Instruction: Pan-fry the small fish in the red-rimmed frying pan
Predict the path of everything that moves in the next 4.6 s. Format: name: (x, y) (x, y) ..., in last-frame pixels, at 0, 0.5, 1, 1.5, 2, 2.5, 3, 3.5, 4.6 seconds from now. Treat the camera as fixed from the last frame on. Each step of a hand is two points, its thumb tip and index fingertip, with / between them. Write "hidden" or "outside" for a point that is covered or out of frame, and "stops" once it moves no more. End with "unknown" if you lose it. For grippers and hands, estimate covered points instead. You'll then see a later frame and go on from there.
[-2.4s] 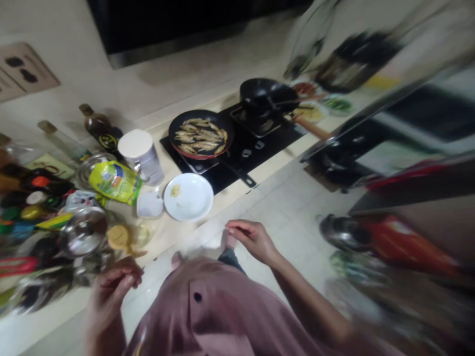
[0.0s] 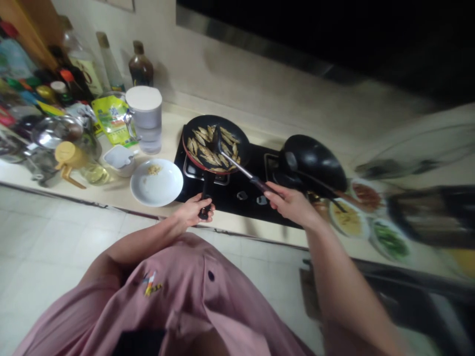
black spatula with metal shaft: (236, 164) (228, 162) (227, 159) (238, 151) (232, 153) (229, 156) (226, 155) (239, 150) (239, 152)
right hand: (264, 192)/(265, 183) (263, 187)/(261, 176) (263, 173)/(257, 164) (271, 167)/(270, 157) (263, 169)/(261, 161) (266, 172)/(260, 162) (260, 170)/(255, 158) (268, 166)/(267, 156) (253, 173)/(252, 173)

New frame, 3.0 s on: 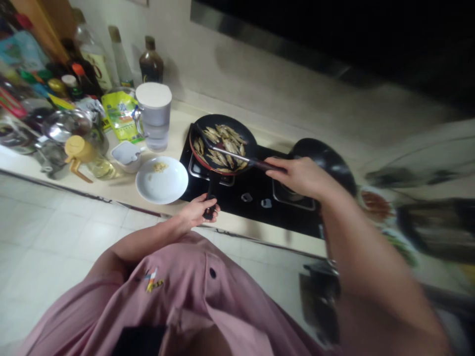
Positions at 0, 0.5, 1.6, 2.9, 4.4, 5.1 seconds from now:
black spatula with metal shaft: (233, 155) (246, 151) (247, 153) (256, 171) (260, 175) (261, 181)
left hand: (218, 200)/(214, 200) (220, 199)/(214, 199) (219, 199)/(214, 199) (212, 195)/(213, 202) (211, 191)/(213, 202) (212, 191)/(214, 202)
right hand: (268, 172)/(263, 160) (276, 169)/(275, 158) (259, 174)/(259, 174) (269, 200)/(267, 196) (274, 208)/(272, 211) (279, 216)/(273, 212)

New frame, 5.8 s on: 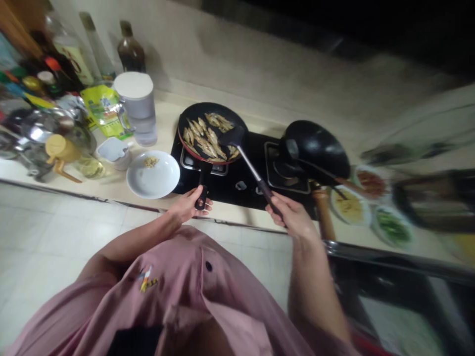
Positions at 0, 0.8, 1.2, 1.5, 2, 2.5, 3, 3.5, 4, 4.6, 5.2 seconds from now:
black spatula with metal shaft: (251, 167) (242, 157) (238, 154) (246, 150) (251, 152) (269, 136) (254, 152) (253, 150) (251, 152) (252, 153) hidden
left hand: (203, 183)/(207, 193) (209, 187)/(209, 193) (208, 187)/(209, 193) (210, 186)/(209, 193) (210, 187)/(209, 194) stops
right hand: (268, 196)/(264, 190) (281, 179)/(278, 167) (278, 168)/(275, 157) (283, 167)/(283, 155) (291, 173)/(292, 161) (279, 182)/(278, 177) (273, 182)/(275, 170) (274, 174)/(274, 164) (274, 179)/(274, 166) (273, 179)/(274, 167) unknown

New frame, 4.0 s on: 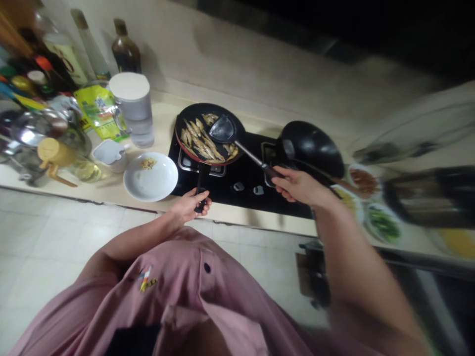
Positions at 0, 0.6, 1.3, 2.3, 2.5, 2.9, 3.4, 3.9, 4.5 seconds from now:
black spatula with metal shaft: (249, 153) (249, 154) hidden (236, 137) (245, 133) (242, 127) (242, 130) (252, 150) (229, 130)
left hand: (212, 191)/(208, 193) (210, 191)/(208, 193) (209, 192)/(208, 194) (209, 192)/(207, 194) (210, 192)/(207, 194) (211, 192)/(207, 194) (212, 191)/(207, 194) (207, 190)/(204, 193) (201, 190)/(196, 195)

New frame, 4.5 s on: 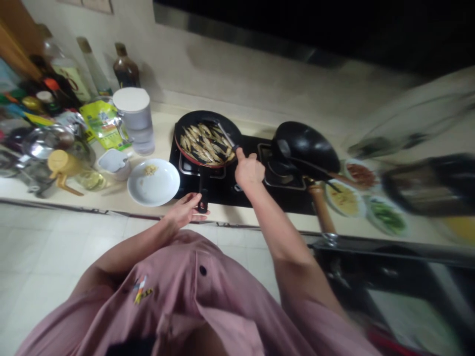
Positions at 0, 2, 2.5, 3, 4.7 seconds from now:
black spatula with metal shaft: (226, 135) (246, 140) hidden hidden (217, 150)
left hand: (203, 193)/(199, 198) (175, 295)/(173, 296) (177, 304)/(179, 308) (178, 306)/(181, 310) (168, 242)/(171, 240)

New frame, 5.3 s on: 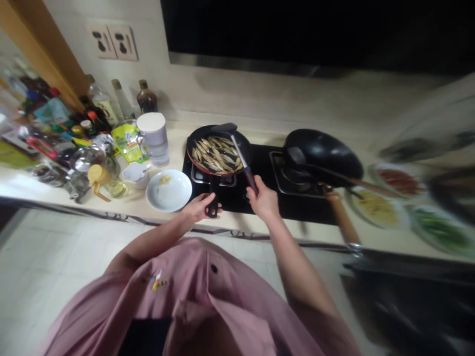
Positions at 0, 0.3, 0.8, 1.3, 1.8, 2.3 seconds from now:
black spatula with metal shaft: (233, 159) (235, 158) (243, 156) (243, 159) (245, 159) (237, 162)
left hand: (217, 193)/(213, 198) (224, 196)/(220, 198) stops

